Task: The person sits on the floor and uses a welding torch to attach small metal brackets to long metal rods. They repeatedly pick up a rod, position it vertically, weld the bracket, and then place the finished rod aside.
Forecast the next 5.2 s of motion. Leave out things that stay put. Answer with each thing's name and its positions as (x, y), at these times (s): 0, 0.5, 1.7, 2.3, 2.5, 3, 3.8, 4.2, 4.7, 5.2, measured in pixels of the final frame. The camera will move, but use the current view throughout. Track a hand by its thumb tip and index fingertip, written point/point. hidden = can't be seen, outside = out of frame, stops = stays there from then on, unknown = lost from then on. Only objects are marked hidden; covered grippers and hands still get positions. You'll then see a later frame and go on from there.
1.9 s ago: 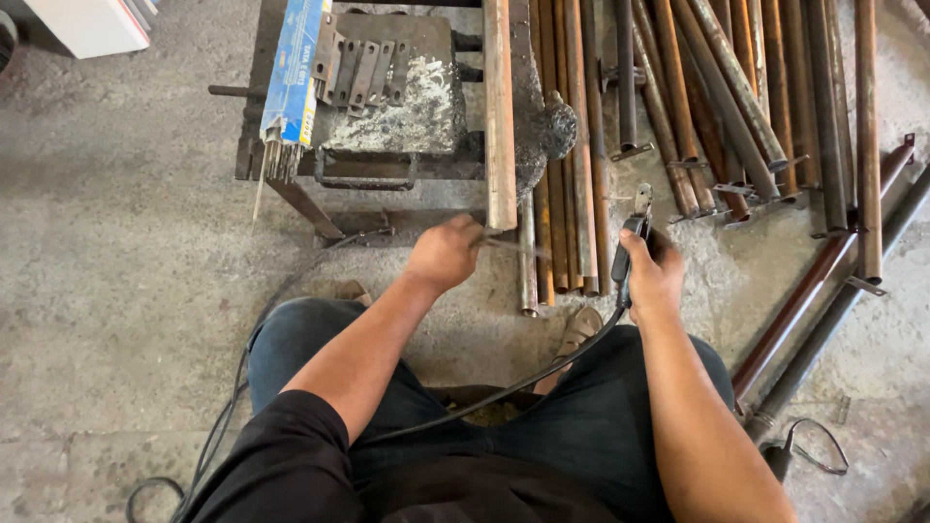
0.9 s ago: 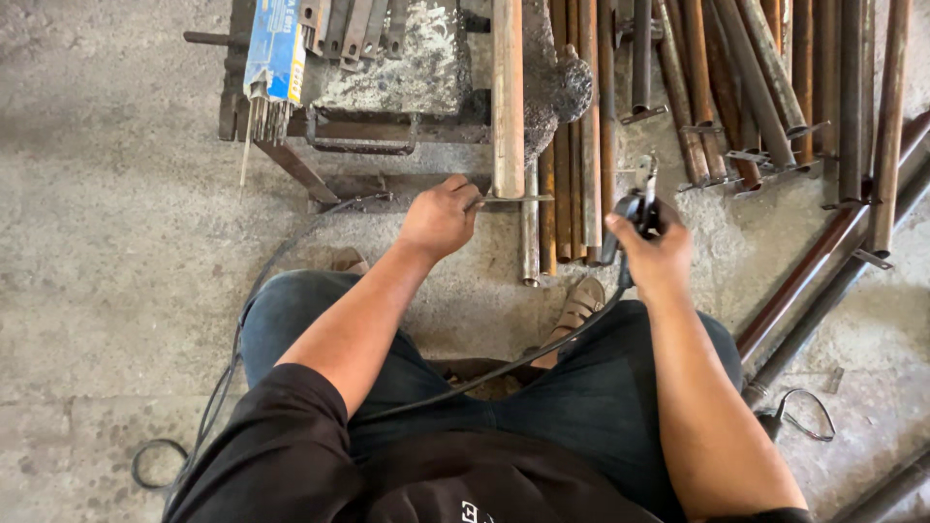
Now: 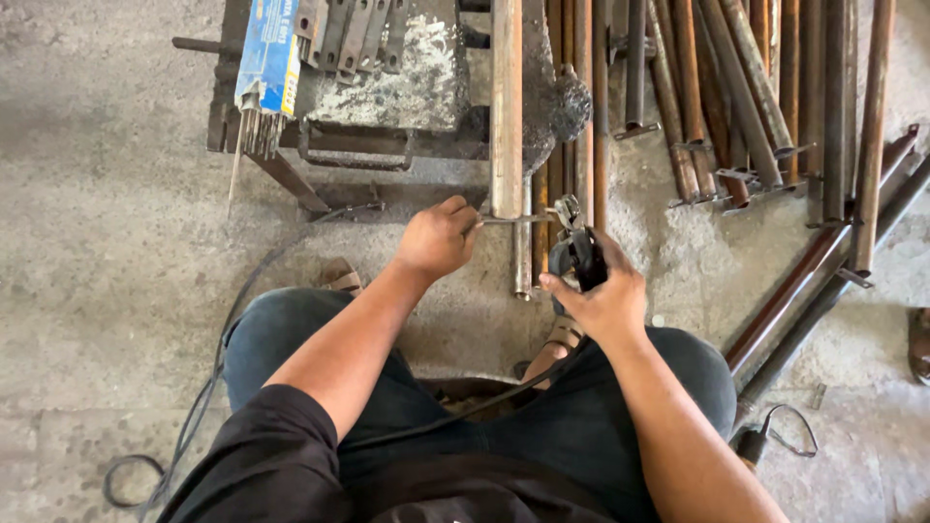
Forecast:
black welding electrode holder: (580, 247) (579, 241) (586, 237) (551, 249) (548, 247) (546, 250) (548, 254) (549, 256) (601, 250) (604, 240)
short welding electrode stub: (552, 211) (549, 202) (558, 200) (521, 215) (517, 215) (516, 219) hidden hidden (582, 177) (585, 181)
right hand: (545, 277)/(589, 231) (545, 268)/(586, 228) (551, 265)/(591, 228) (522, 285)/(561, 235) (520, 285)/(559, 233) (517, 287)/(558, 237) (520, 285)/(556, 233) (519, 286)/(555, 234) (616, 225)/(601, 227) (617, 229)/(598, 237)

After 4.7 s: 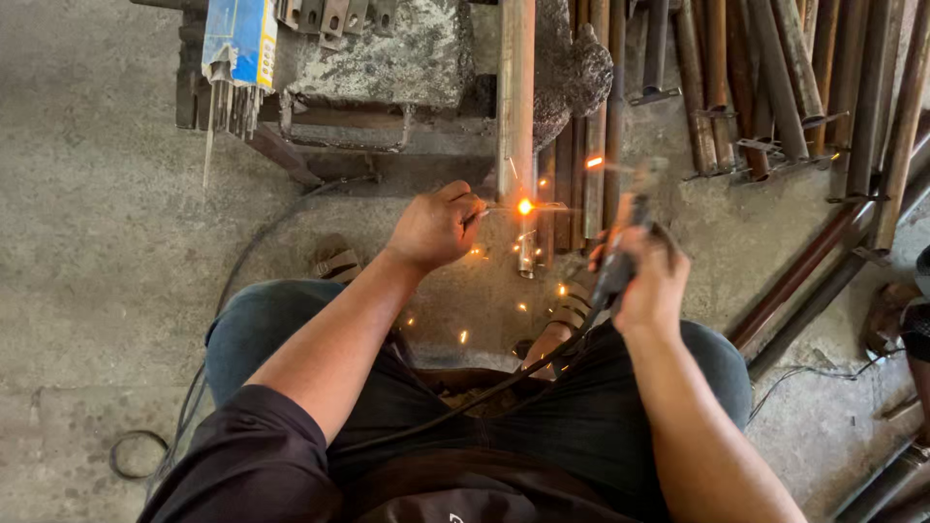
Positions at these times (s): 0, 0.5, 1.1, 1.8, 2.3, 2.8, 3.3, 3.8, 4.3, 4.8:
black welding electrode holder: (622, 250) (624, 234) (612, 228) (569, 242) (551, 248) (550, 250) (555, 250) (560, 246) (560, 255) (558, 254)
short welding electrode stub: (606, 164) (608, 165) (579, 175) (528, 205) hidden hidden hidden hidden hidden hidden
left hand: (481, 216)/(474, 215) (480, 217)/(475, 216) (485, 226)/(468, 211) (487, 235)/(461, 220) (490, 238)/(457, 219) (488, 230)/(460, 215) (491, 226)/(465, 214) (490, 231)/(463, 216) stops
right hand: (643, 224)/(623, 221) (641, 223)/(617, 229) (577, 270)/(633, 208) (548, 294)/(585, 231) (538, 300)/(565, 234) (538, 297)/(563, 235) (539, 297)/(566, 232) (546, 296)/(573, 232) stops

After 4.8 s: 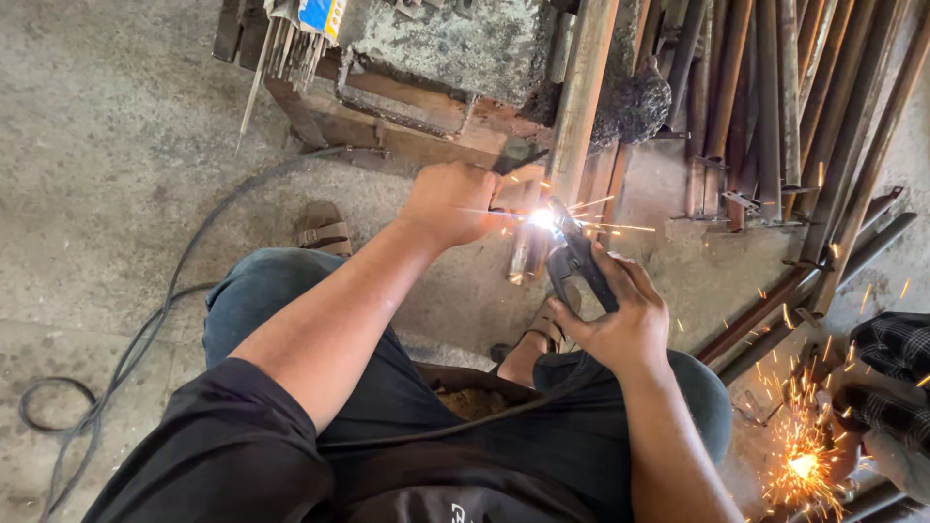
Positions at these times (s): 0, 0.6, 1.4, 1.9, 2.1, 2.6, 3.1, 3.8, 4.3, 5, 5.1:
black welding electrode holder: (580, 257) (583, 257) (582, 263) (617, 253) (613, 259) (614, 272) (600, 259) (616, 261) (598, 255) stops
right hand: (557, 301)/(595, 242) (559, 299)/(600, 243) (555, 300)/(594, 243) (583, 291)/(635, 245) (582, 295)/(633, 247) (576, 287)/(614, 246) (575, 293)/(615, 247) (585, 293)/(634, 245) (572, 293)/(617, 245) stops

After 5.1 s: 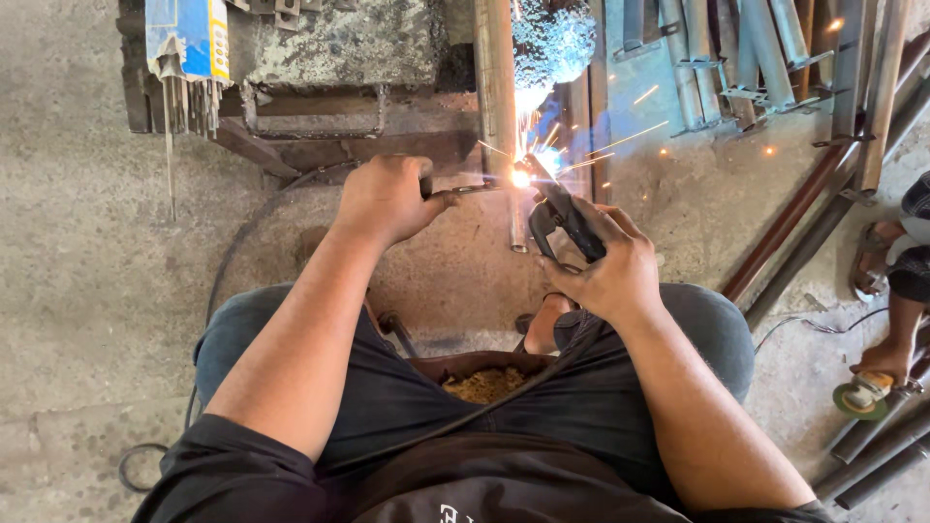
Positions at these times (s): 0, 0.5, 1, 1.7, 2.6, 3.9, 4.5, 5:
black welding electrode holder: (562, 212) (574, 208) (568, 204) (584, 220) (550, 215) (547, 218) (571, 204) (603, 198)
flat metal bracket: (501, 186) (504, 180) (504, 177) (515, 161) stops
long welding electrode: (169, 151) (169, 151) (169, 151) (169, 151) (169, 151) (169, 151) (169, 151) (163, 73)
short welding electrode stub: hidden hidden hidden (545, 167) hidden hidden (545, 144) (586, 142)
left hand: (456, 204)/(425, 187) (462, 201)/(425, 173) (461, 198)/(425, 183) (453, 150)/(408, 155) (445, 127)/(405, 143) (442, 122)/(406, 128) (420, 112)/(390, 108) (174, 104)/(149, 101)
right hand: (546, 259)/(575, 197) (554, 253)/(587, 189) (549, 252)/(579, 187) (550, 268)/(595, 202) (524, 261)/(562, 197) (525, 254)/(556, 187) (543, 237)/(567, 189) (578, 241)/(600, 183)

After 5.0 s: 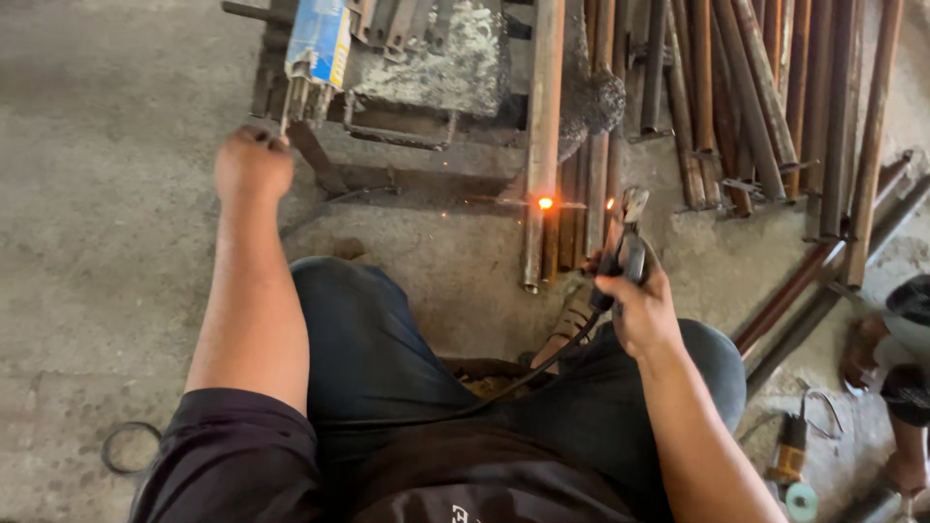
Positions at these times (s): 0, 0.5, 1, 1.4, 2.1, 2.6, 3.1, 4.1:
black welding electrode holder: (623, 250) (605, 259) (584, 281) (581, 265) (581, 314) (596, 338) (609, 325) (665, 339)
long welding electrode: (286, 110) (292, 156) (454, 376) (444, 372) (341, 442) (419, 478) (438, 401) (671, 259)
short welding electrode stub: (612, 203) (574, 229) hidden hidden hidden hidden hidden hidden
left hand: (282, 136)/(262, 131) (286, 221)/(291, 206) (393, 440)/(417, 415) (416, 425)/(428, 397) (481, 329)/(460, 337) (562, 348)/(531, 361) (570, 338)/(556, 332) (539, 176)/(531, 175)
right hand: (601, 284)/(621, 239) (584, 273)/(622, 242) (575, 301)/(605, 257) (574, 291)/(607, 251) (561, 340)/(570, 314) (573, 364)/(578, 346) (586, 356)/(601, 305) (647, 366)/(648, 322)

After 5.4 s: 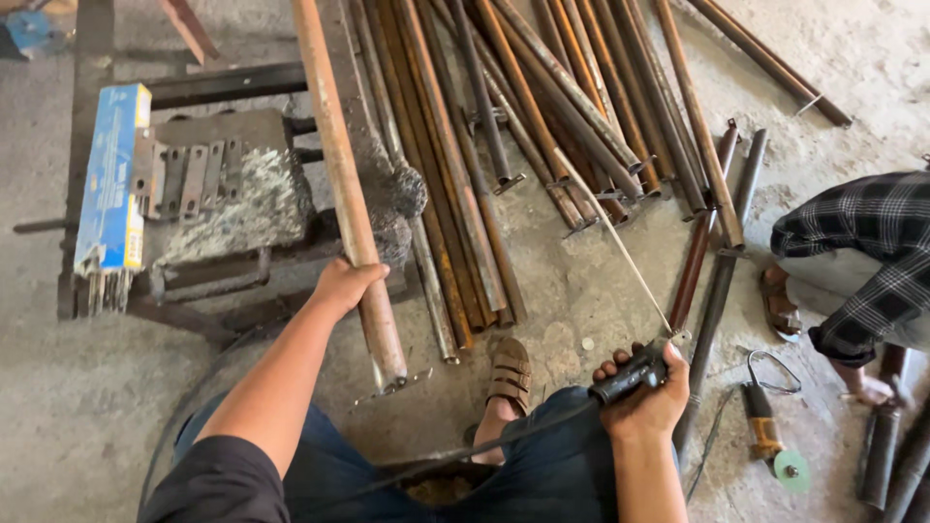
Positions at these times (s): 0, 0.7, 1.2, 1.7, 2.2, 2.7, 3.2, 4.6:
black welding electrode holder: (636, 372) (661, 391) (662, 396) (666, 404) (652, 432) (645, 459) (643, 479) (561, 353)
flat metal bracket: (394, 386) (523, 267) (862, 181) (862, 181) hidden hidden hidden hidden
long rusty metal pipe: (344, 182) (485, 87) (684, 183) stops
long rusty metal pipe: (449, 145) (449, 145) (449, 145) (449, 145) (449, 145) (449, 145) (438, 202) (348, 113)
long welding electrode: (616, 240) (688, 271) (693, 292) (685, 286) (620, 309) (603, 346) (591, 363) (524, 249)
left hand: (383, 271)/(369, 276) (511, 158)/(481, 134) (488, 284)/(473, 265) (428, 337)/(413, 325) (436, 371)/(421, 374) (478, 338)/(452, 345) (480, 338)/(454, 342) (405, 355)/(376, 338)
right hand: (671, 348)/(637, 348) (706, 381)/(677, 373) (704, 382)/(678, 382) (706, 385)/(682, 390) (674, 401)/(656, 409) (670, 447)/(641, 440) (660, 472)/(633, 459) (574, 323)/(566, 330)

